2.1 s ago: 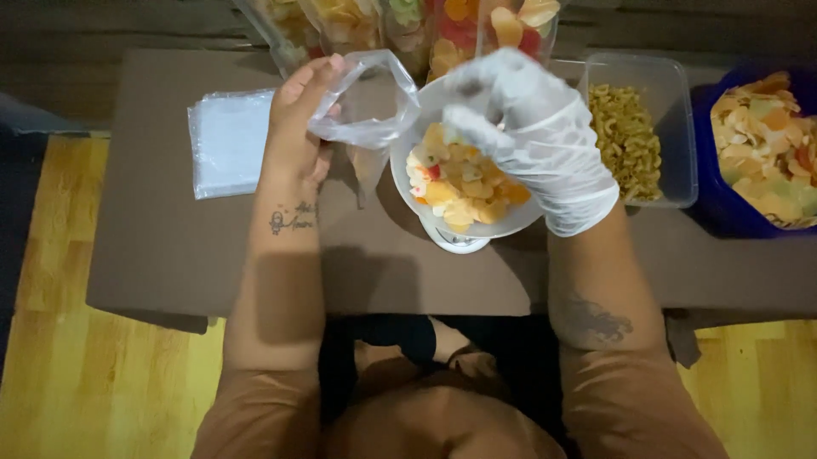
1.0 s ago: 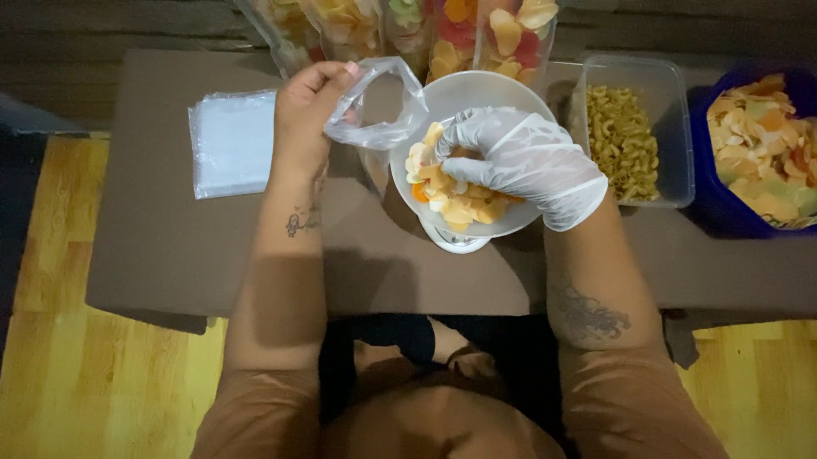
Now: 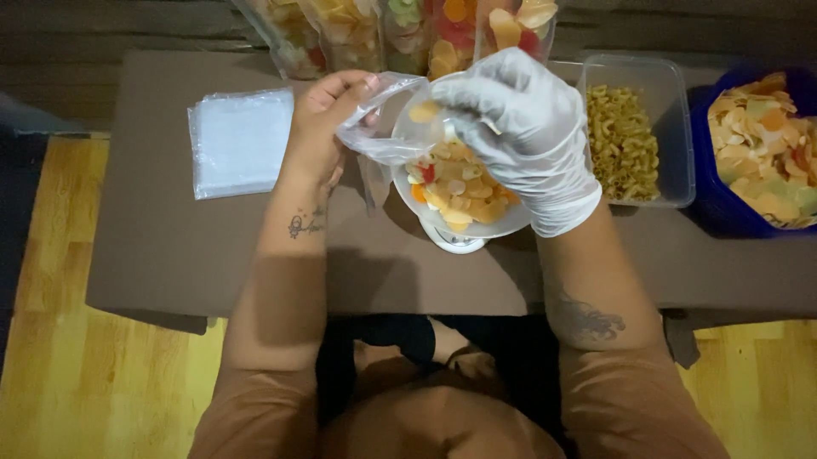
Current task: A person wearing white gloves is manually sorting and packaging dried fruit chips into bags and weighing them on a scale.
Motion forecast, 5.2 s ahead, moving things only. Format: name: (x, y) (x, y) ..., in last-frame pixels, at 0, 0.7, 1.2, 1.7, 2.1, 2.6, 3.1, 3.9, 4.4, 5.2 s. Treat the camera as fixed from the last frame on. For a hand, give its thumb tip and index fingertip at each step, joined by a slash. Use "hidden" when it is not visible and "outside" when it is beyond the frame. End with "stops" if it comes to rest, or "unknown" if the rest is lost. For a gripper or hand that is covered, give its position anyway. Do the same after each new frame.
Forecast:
clear plastic zip bag: (386, 134) (360, 116) (368, 122) (373, 127) (373, 127) (371, 124) (378, 130) (373, 121) (375, 120) (381, 127)
left hand: (372, 82)/(375, 83) (332, 63)/(337, 61) (344, 69)/(352, 69) (356, 77)/(361, 76) (355, 74)/(363, 74) (347, 70)/(355, 68) (359, 76)/(367, 76) (351, 71)/(354, 71) (351, 70)/(351, 70) (367, 77)/(371, 78)
right hand: (449, 94)/(437, 97) (470, 165)/(466, 128) (463, 159)/(459, 156) (444, 95)/(431, 91) (466, 96)/(463, 74) (481, 182)/(475, 174) (468, 102)/(456, 93) (472, 86)/(450, 76) (483, 174)/(471, 156) (427, 116)/(427, 110)

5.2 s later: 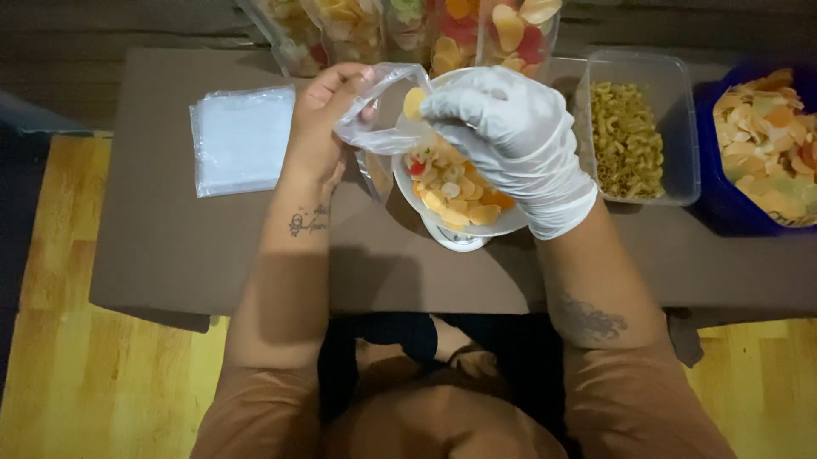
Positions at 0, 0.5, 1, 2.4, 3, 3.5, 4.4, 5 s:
clear plastic zip bag: (382, 125) (345, 111) (367, 114) (363, 116) (370, 121) (375, 123) (384, 125) (383, 114)
orange fruit chip: hidden hidden hidden hidden hidden (467, 155) (400, 114) hidden
left hand: (368, 74)/(372, 75) (311, 60)/(324, 48) (339, 60)/(342, 59) (335, 61)/(342, 56) (348, 66)/(354, 61) (353, 67)/(360, 68) (359, 74)/(376, 65) (359, 69)/(369, 64)
right hand: (427, 113)/(428, 107) (472, 129)/(463, 107) (471, 151)/(464, 144) (480, 167)/(472, 142) (481, 154)/(468, 133) (471, 158)/(465, 149) (472, 68)/(454, 64) (466, 149)/(463, 140)

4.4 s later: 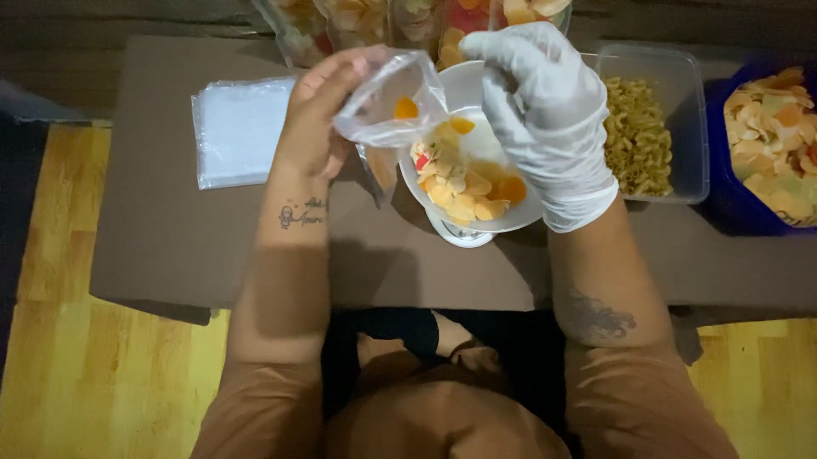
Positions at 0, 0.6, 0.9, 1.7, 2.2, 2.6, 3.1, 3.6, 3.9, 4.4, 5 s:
clear plastic zip bag: (388, 119) (387, 108) (383, 113) (387, 115) (405, 152) (399, 139) (392, 125) (361, 85) (353, 93) (350, 88) (356, 72)
left hand: (364, 66)/(381, 58) (363, 62)/(373, 56) (360, 61)/(372, 50) (360, 62)/(366, 45) (384, 117)/(369, 127) (368, 98)/(363, 109) (358, 97)/(356, 138) (332, 61)/(355, 111) (321, 64)/(378, 124) (317, 49)/(359, 54) (321, 40)/(372, 57)
right hand: (480, 61)/(461, 57) (470, 144)/(467, 135) (477, 89)/(473, 89) (429, 141)/(419, 126) (450, 131)/(451, 129) (474, 114)/(460, 100) (420, 150)/(431, 121) (348, 35)/(392, 63) (347, 21)/(392, 5) (351, 80)/(408, 44) (366, 87)/(365, 58)

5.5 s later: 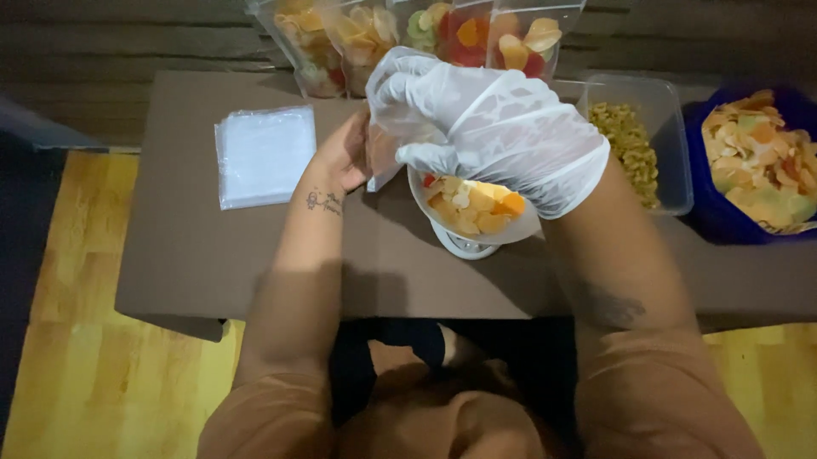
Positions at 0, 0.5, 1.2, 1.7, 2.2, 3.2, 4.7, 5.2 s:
clear plastic zip bag: (396, 121) (406, 118) (407, 124) (403, 125) (414, 121) (412, 121) (413, 123) (406, 125)
right hand: (406, 158)/(405, 95) (508, 103)/(512, 93) (479, 192)/(486, 181) (434, 105)/(431, 88) (512, 138)/(511, 126) (533, 108)/(549, 140) (479, 187)/(491, 191) (444, 100)/(441, 94)

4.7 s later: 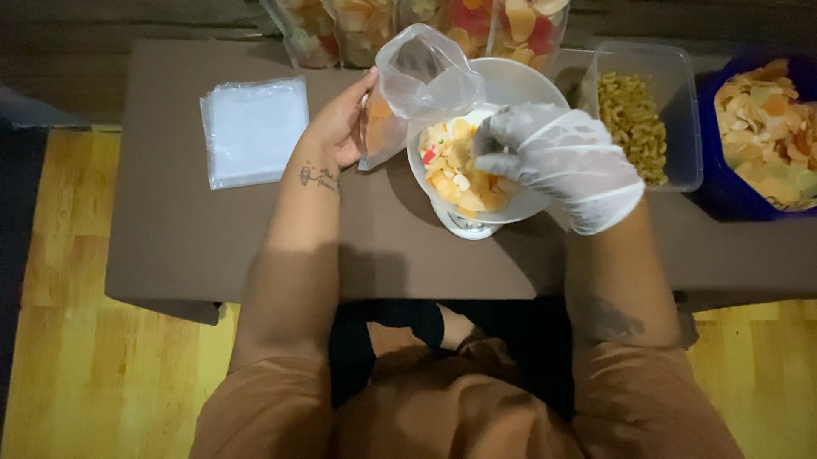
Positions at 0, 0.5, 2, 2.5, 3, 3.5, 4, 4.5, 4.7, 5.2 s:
clear plastic zip bag: (412, 93) (405, 96) (408, 94) (405, 97) (392, 79) (398, 78) (398, 76) (404, 91) stops
right hand: (483, 161)/(495, 165) (448, 63)/(445, 56) (533, 47)/(521, 94) (448, 38)/(491, 12) (359, 263)/(333, 215) (362, 304)/(338, 257) (473, 188)/(487, 198) (475, 128)/(462, 108) (473, 137)/(468, 120) (515, 40)/(509, 22)

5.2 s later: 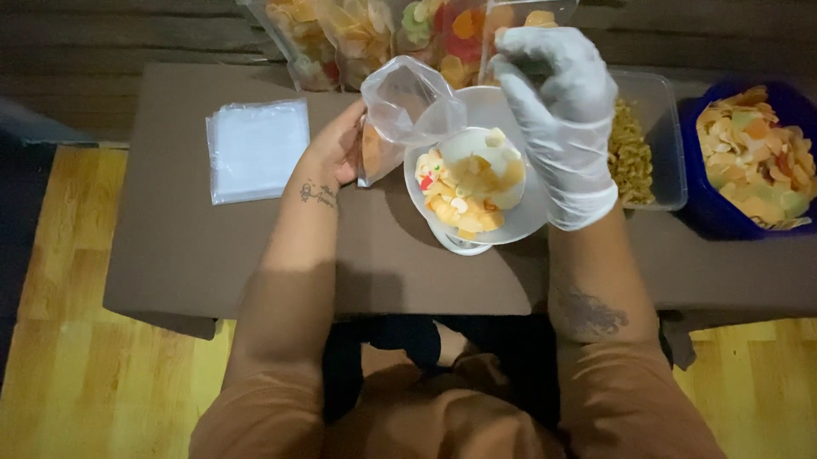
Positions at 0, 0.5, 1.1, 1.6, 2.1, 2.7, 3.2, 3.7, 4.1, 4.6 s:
left hand: (380, 94)/(404, 115) (385, 98)/(405, 116) (365, 85)/(393, 101) (371, 90)/(393, 104) (374, 88)/(402, 103) (374, 87)/(393, 107) (373, 89)/(396, 110) (369, 88)/(395, 108) stops
right hand: (501, 72)/(494, 56) (470, 85)/(478, 47) (471, 181)/(458, 160) (460, 142)/(463, 141) unknown

